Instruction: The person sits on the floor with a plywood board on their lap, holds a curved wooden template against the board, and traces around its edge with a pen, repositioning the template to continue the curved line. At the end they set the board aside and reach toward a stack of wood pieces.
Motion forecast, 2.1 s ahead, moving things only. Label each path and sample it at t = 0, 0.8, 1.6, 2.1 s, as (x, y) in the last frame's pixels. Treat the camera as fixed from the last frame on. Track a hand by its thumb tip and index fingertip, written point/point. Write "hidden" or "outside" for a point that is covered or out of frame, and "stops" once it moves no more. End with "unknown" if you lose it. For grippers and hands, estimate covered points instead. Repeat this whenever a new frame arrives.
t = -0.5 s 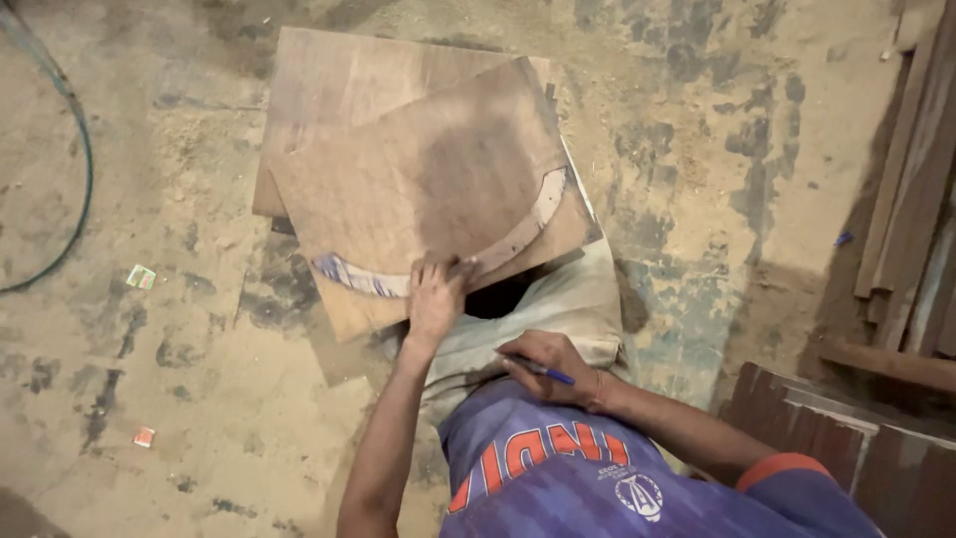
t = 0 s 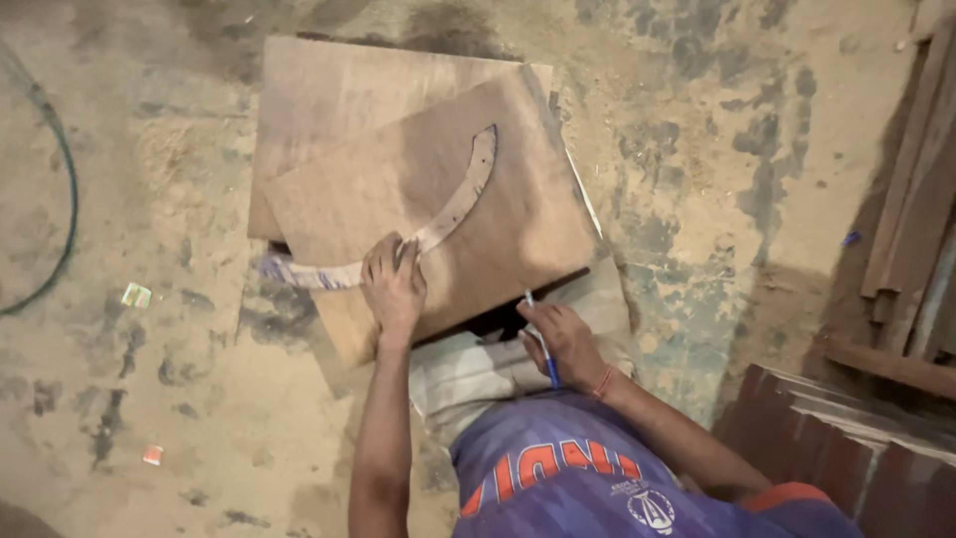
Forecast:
curved wooden template: (423, 242) (423, 257) (437, 256) (448, 247)
blue pen: (542, 341) (539, 236) (571, 293) (591, 309)
left hand: (415, 258)/(412, 242) (415, 275)/(415, 251) (434, 271)/(433, 254) (441, 258)/(431, 245)
right hand: (523, 333)/(521, 306) (525, 221)/(526, 209) (556, 274)/(556, 245) (586, 294)/(594, 276)

